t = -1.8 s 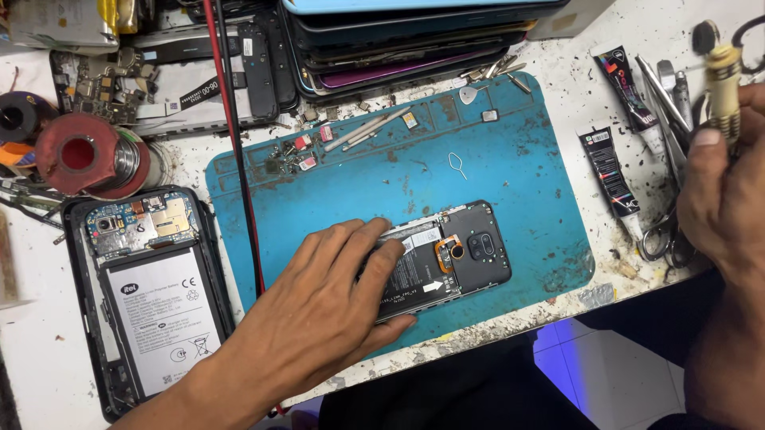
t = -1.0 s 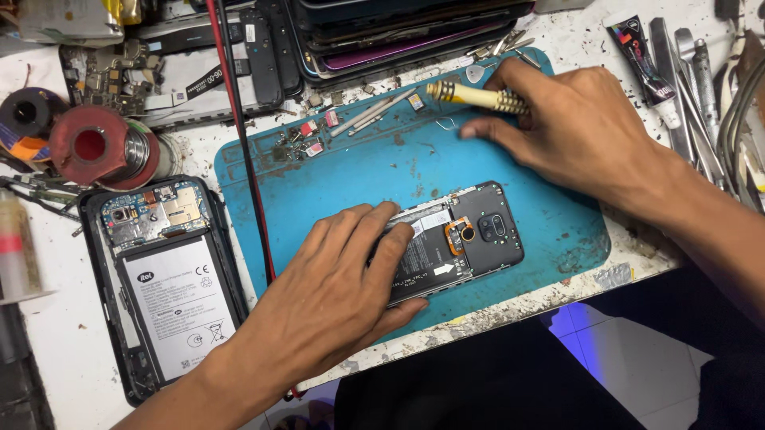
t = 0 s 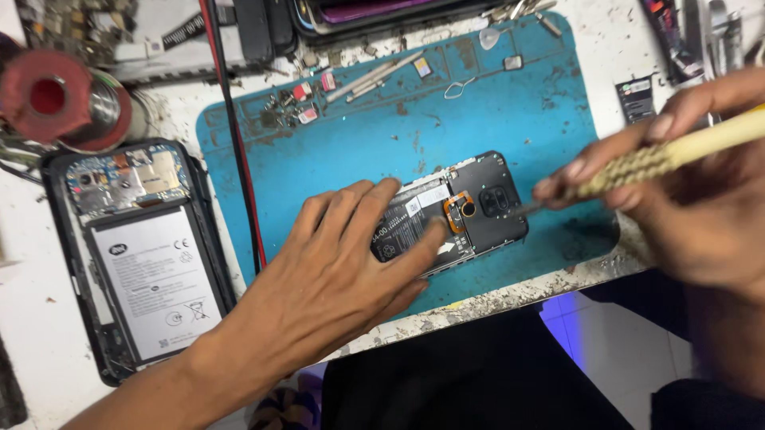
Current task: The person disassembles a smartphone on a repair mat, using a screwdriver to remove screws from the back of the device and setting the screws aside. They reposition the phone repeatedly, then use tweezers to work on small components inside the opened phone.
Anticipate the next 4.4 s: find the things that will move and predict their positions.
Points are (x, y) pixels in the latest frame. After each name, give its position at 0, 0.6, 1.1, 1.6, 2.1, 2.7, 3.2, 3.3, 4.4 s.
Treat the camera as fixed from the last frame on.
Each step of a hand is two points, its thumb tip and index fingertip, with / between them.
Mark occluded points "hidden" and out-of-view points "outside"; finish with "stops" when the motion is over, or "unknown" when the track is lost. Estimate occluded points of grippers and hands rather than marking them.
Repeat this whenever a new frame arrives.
cream-handled precision screwdriver: (669, 155) (593, 224) (585, 273) (546, 302) (549, 279) (547, 274) (551, 251) (540, 251) (549, 251)
opened black smartphone with orange flex cable: (421, 223) (420, 229) (420, 229) (415, 226) (415, 225) (414, 222) (422, 239) (421, 244) (411, 231)
left hand: (418, 288)/(431, 226) (385, 286)/(448, 238) (379, 278)/(445, 236) (372, 271)/(439, 230) (392, 289)/(453, 254) (384, 274)/(450, 247) (478, 294)/(488, 184) (502, 296)/(523, 178) (446, 274)/(483, 190)
right hand: (610, 174)/(635, 125) (517, 256)/(529, 224) (526, 279)/(521, 251) (595, 345)/(540, 312) (601, 323)/(588, 310) (616, 343)/(585, 303) (575, 248)/(581, 248) (572, 243)/(576, 243) (563, 254)/(543, 258)

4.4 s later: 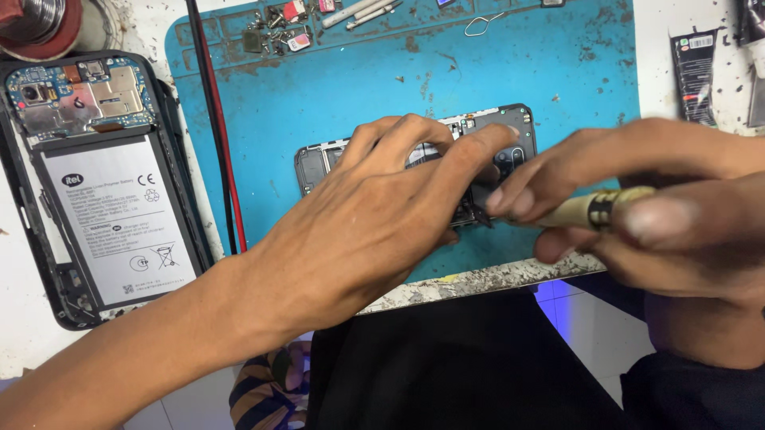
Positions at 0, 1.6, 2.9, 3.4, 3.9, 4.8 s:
cream-handled precision screwdriver: (574, 211) (758, 55) (649, 124) (649, 107) (582, 175) (595, 77)
opened black smartphone with orange flex cable: (416, 177) (451, 179) (429, 171) (435, 162) (431, 172) (443, 177)
left hand: (451, 231)/(506, 130) outside (453, 224)/(474, 165) (457, 270)/(488, 223) (458, 258)/(480, 183) (524, 171)/(547, 64)
right hand: (589, 218)/(568, 218) (647, 96)/outside (623, 153)/(625, 103) (617, 148)/(605, 93) (623, 162)/(655, 112) (649, 72)/(676, 46)

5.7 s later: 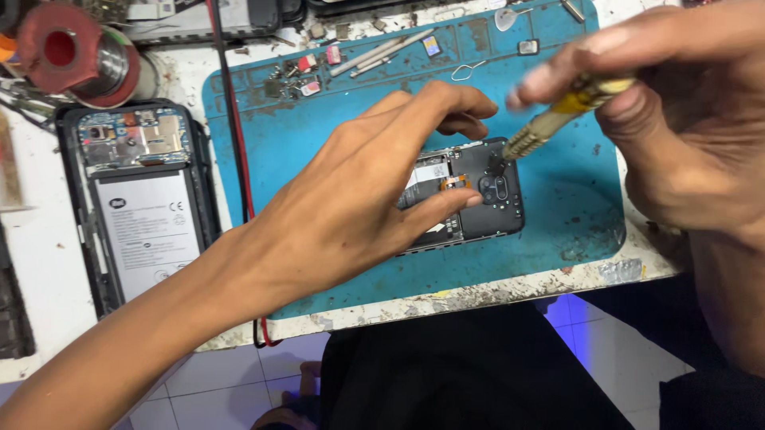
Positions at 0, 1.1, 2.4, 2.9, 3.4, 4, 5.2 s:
cream-handled precision screwdriver: (556, 117) (561, 143) (549, 69) (554, 101) (561, 95) (529, 93) (553, 103)
left hand: (487, 209)/(495, 103) (487, 207)/(496, 87) (352, 147)/(351, 91) outside outside (509, 132)/(548, 12) (389, 3)/outside
right hand: (612, 127)/(618, 64) (564, 156)/(583, 55) (532, 83)/(536, 64) (552, 132)/(634, 49) (541, 126)/(643, 22) (558, 80)/(560, 26) (577, 91)/(588, 63)

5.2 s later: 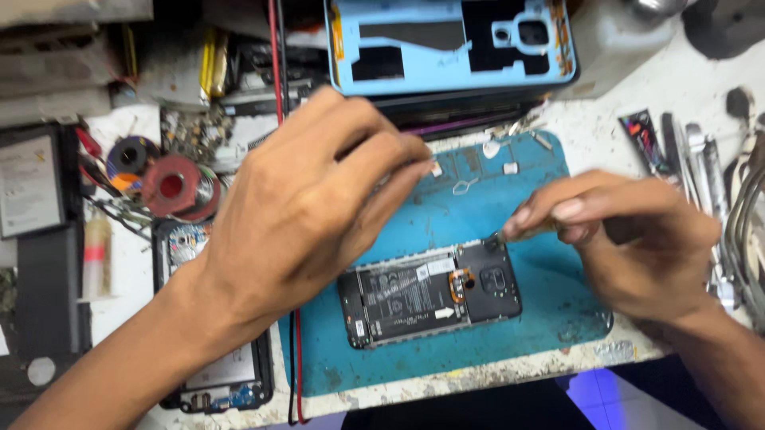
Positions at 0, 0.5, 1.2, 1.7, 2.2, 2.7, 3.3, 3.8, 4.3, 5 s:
cream-handled precision screwdriver: (538, 226) (520, 259) (522, 258) (540, 258) (541, 241) (540, 226) (521, 239) (522, 249) (510, 276) (521, 268)
left hand: (414, 179)/(404, 157) (441, 65)/(424, 33) (417, 58)/(397, 39) (332, 262)/(339, 241) (320, 256)/(343, 216) (360, 236)/(389, 215) (407, 222)/(422, 201) (349, 135)/(386, 82) (358, 158)/(380, 111) (398, 113)/(423, 71)
right hand: (556, 216)/(558, 202) (532, 284)/(521, 263) (544, 277)/(528, 264) (554, 289)/(546, 263) (565, 249)/(569, 226) (562, 235)/(570, 208) (539, 256)/(536, 228) (549, 291)/(535, 254) (585, 276)/(538, 270) (533, 279)/(522, 240)

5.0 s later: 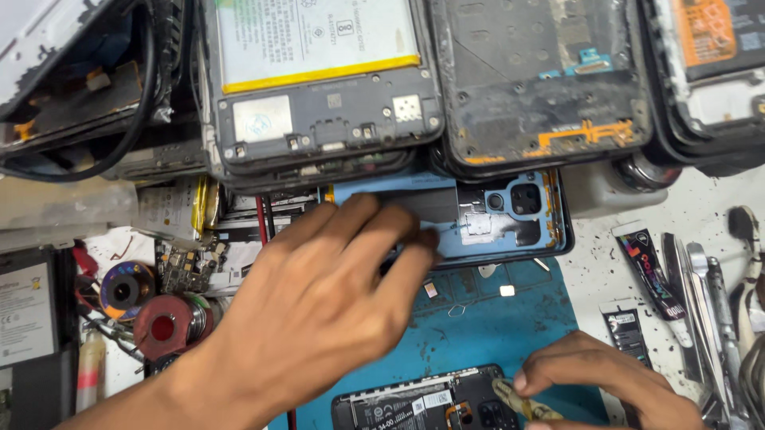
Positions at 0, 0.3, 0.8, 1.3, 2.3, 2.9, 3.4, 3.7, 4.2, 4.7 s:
cream-handled precision screwdriver: (524, 405) (515, 390) (506, 386) (507, 384) (545, 395) (551, 383) (552, 387) (551, 384) (586, 399) (544, 357)
opened black smartphone with orange flex cable: (424, 408) (424, 408) (424, 408) (424, 408) (424, 408) (424, 408) (424, 408) (424, 408) (430, 424) outside
left hand: (387, 284)/(411, 243) (385, 269)/(407, 235) (383, 247)/(420, 206) (425, 237)/(416, 228) (334, 367)/(334, 352) (338, 372)/(334, 360) (343, 414)/(331, 390) outside outside/(433, 424) (362, 408)/(354, 400)
right hand: (536, 416)/(523, 374) (531, 426)/(523, 403) (523, 404)/(526, 385) (525, 399)/(525, 385) (561, 395)/(569, 391) (573, 410)/(570, 366) (564, 400)/(556, 360) (548, 395)/(534, 354) (560, 419)/(539, 372) (512, 374)/(513, 355)

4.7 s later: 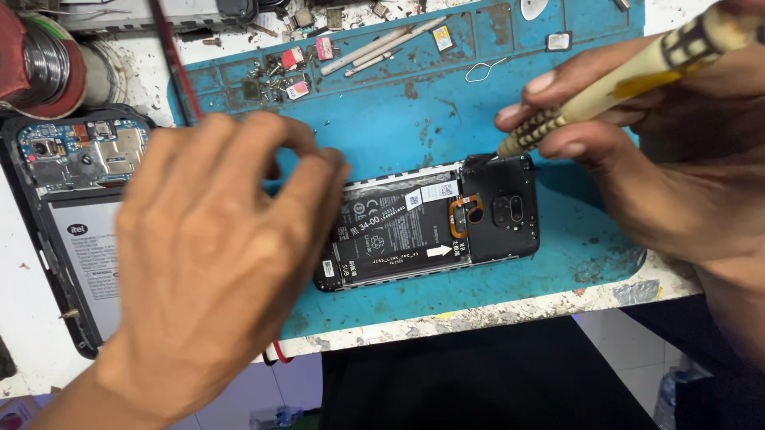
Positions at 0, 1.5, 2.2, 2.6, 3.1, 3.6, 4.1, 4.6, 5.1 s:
cream-handled precision screwdriver: (610, 91) (529, 141) (517, 159) (500, 147) (528, 134) (542, 127) (552, 116) (539, 80) (603, 63)
left hand: (334, 179)/(322, 167) (290, 176)/(324, 129) (408, 288)/(411, 240) (405, 289)/(405, 239) (401, 290)/(405, 237) (403, 292)/(404, 235) (402, 293)/(404, 231) (398, 289)/(399, 230) (391, 246)/(372, 207)
right hand: (551, 125)/(556, 101) (511, 188)/(551, 107) (564, 158)/(556, 119) (552, 119)/(555, 100) (576, 111)/(577, 87) (568, 120)/(572, 51) (577, 122)/(571, 54) (531, 118)/(523, 72) (568, 95)/(544, 58)

